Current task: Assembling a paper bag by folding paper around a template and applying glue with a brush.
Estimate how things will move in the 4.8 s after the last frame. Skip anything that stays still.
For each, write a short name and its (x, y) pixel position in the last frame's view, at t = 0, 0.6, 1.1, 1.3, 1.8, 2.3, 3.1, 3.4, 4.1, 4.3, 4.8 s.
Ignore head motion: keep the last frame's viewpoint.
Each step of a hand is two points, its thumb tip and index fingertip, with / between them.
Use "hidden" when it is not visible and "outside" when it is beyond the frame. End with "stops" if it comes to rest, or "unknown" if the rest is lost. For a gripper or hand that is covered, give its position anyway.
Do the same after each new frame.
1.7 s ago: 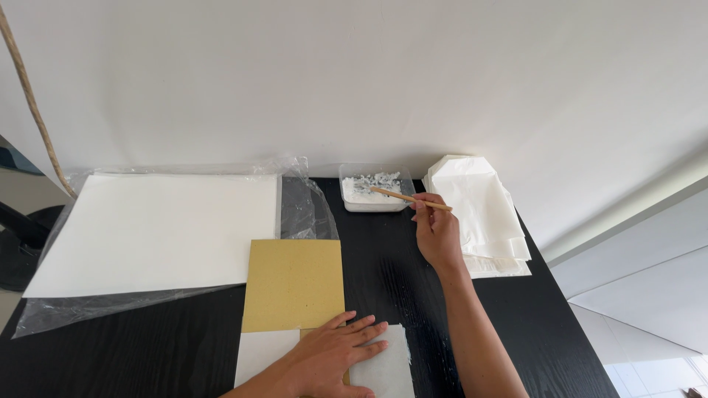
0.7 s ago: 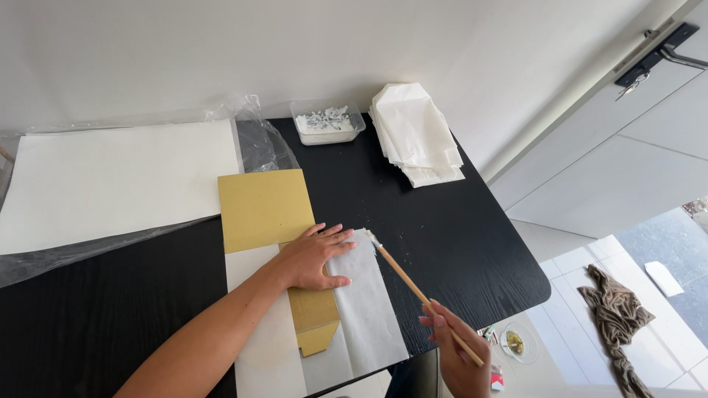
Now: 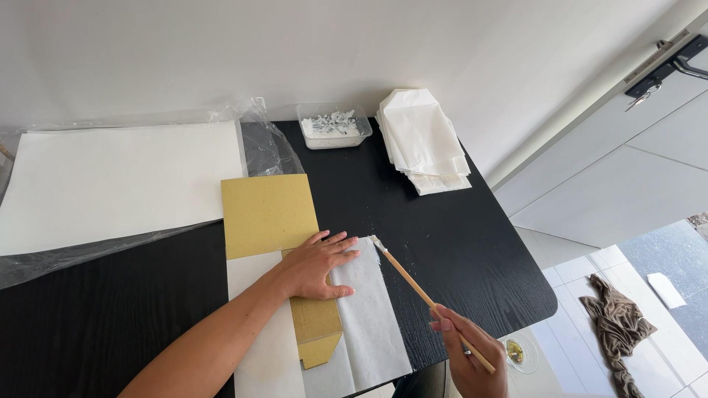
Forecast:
wooden-handled glue brush: (433, 304) (430, 302) (439, 314) (427, 303) (453, 316) (436, 330) outside outside (435, 374) (443, 390) outside
right hand: (444, 324)/(437, 307) (440, 321)/(434, 302) (446, 325)/(441, 312) (434, 321)/(430, 302) (466, 335)/(463, 315) (446, 352)/(438, 332) outside outside outside/(439, 383) outside/(448, 397) outside

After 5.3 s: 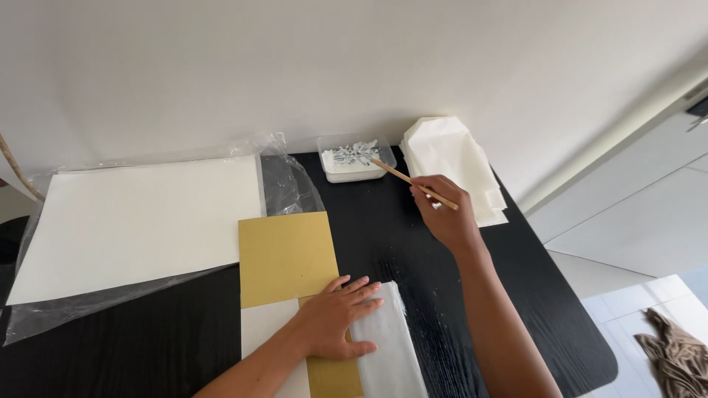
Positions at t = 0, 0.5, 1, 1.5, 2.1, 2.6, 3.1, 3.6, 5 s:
wooden-handled glue brush: (415, 184) (386, 169) (383, 165) (380, 166) (398, 165) (533, 392) outside outside outside
right hand: (414, 190)/(409, 184) (387, 173)/(382, 167) (384, 170)/(379, 166) (380, 170)/(375, 165) (396, 170)/(392, 165) outside/(542, 392) outside outside outside

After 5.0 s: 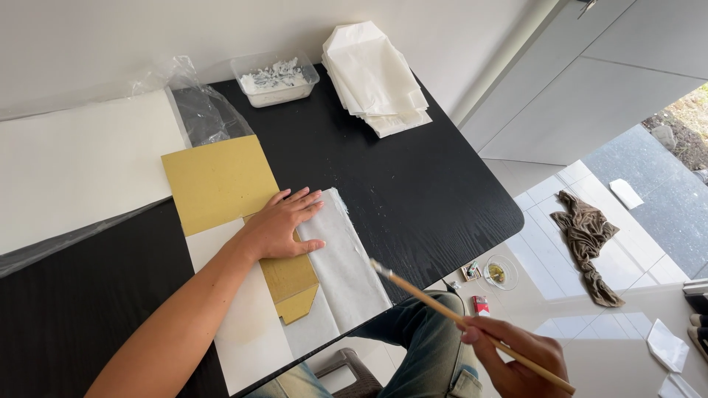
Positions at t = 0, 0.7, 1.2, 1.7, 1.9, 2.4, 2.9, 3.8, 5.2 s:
wooden-handled glue brush: (471, 327) (457, 325) (494, 352) (443, 322) (470, 352) (466, 340) (503, 375) (299, 66) (299, 65)
right hand: (470, 332)/(465, 321) (457, 339)/(451, 323) (499, 361)/(498, 342) (447, 339)/(441, 319) (471, 371)/(460, 347) (470, 346)/(459, 334) (507, 377)/(495, 366) (297, 71)/(292, 66) (297, 68)/(295, 64)

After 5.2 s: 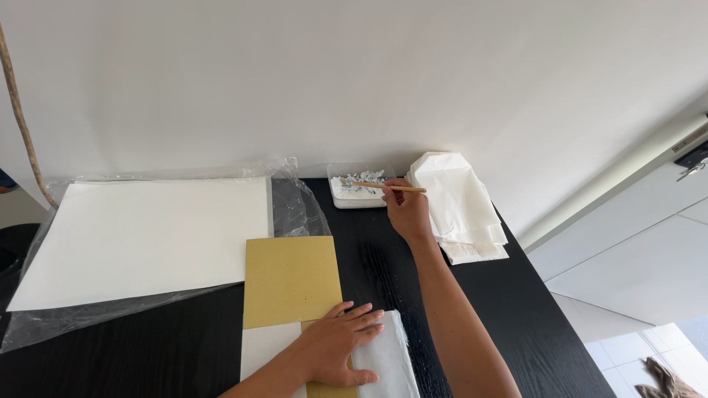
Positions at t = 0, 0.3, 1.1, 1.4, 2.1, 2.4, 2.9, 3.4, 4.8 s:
wooden-handled glue brush: (388, 187) (389, 189) (399, 186) (482, 299) outside outside outside outside outside
right hand: (385, 189)/(384, 185) (387, 191)/(385, 186) (397, 185)/(394, 186) (494, 303)/(487, 304) outside outside outside outside outside

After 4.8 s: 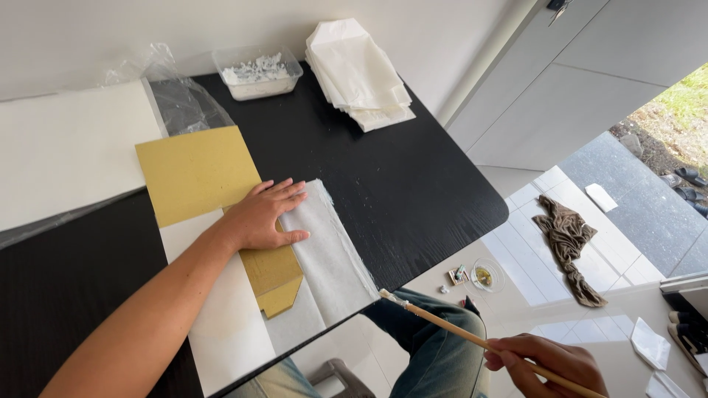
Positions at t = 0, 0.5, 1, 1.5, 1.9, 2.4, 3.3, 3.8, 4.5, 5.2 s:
wooden-handled glue brush: (494, 347) (418, 280) (478, 348) (390, 252) (432, 291) (486, 333) (424, 277) (476, 316) (410, 268) (472, 345)
right hand: (504, 351)/(487, 347) (413, 286)/(406, 276) (476, 355)/(466, 351) (387, 260)/(382, 246) (423, 295)/(415, 289) (486, 340)/(475, 325) (417, 279)/(406, 274) (493, 322)/(478, 321) (407, 274)/(399, 264) (475, 350)/(465, 349)

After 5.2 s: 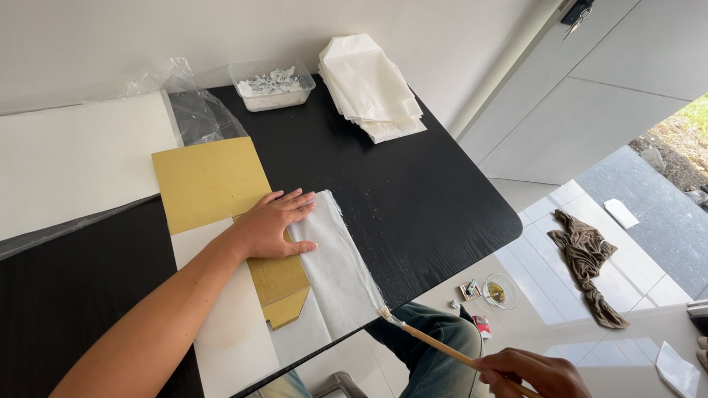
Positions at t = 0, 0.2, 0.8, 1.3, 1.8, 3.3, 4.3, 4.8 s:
wooden-handled glue brush: (481, 368) (488, 347) (387, 260) (442, 331) (478, 342) (378, 235) (494, 355) (466, 352)
right hand: (484, 373)/(474, 372) (509, 353)/(492, 349) (387, 272)/(377, 261) (439, 348)/(430, 346) (493, 367)/(488, 359) (378, 245)/(369, 237) (513, 377)/(500, 367) (477, 359)/(461, 353)

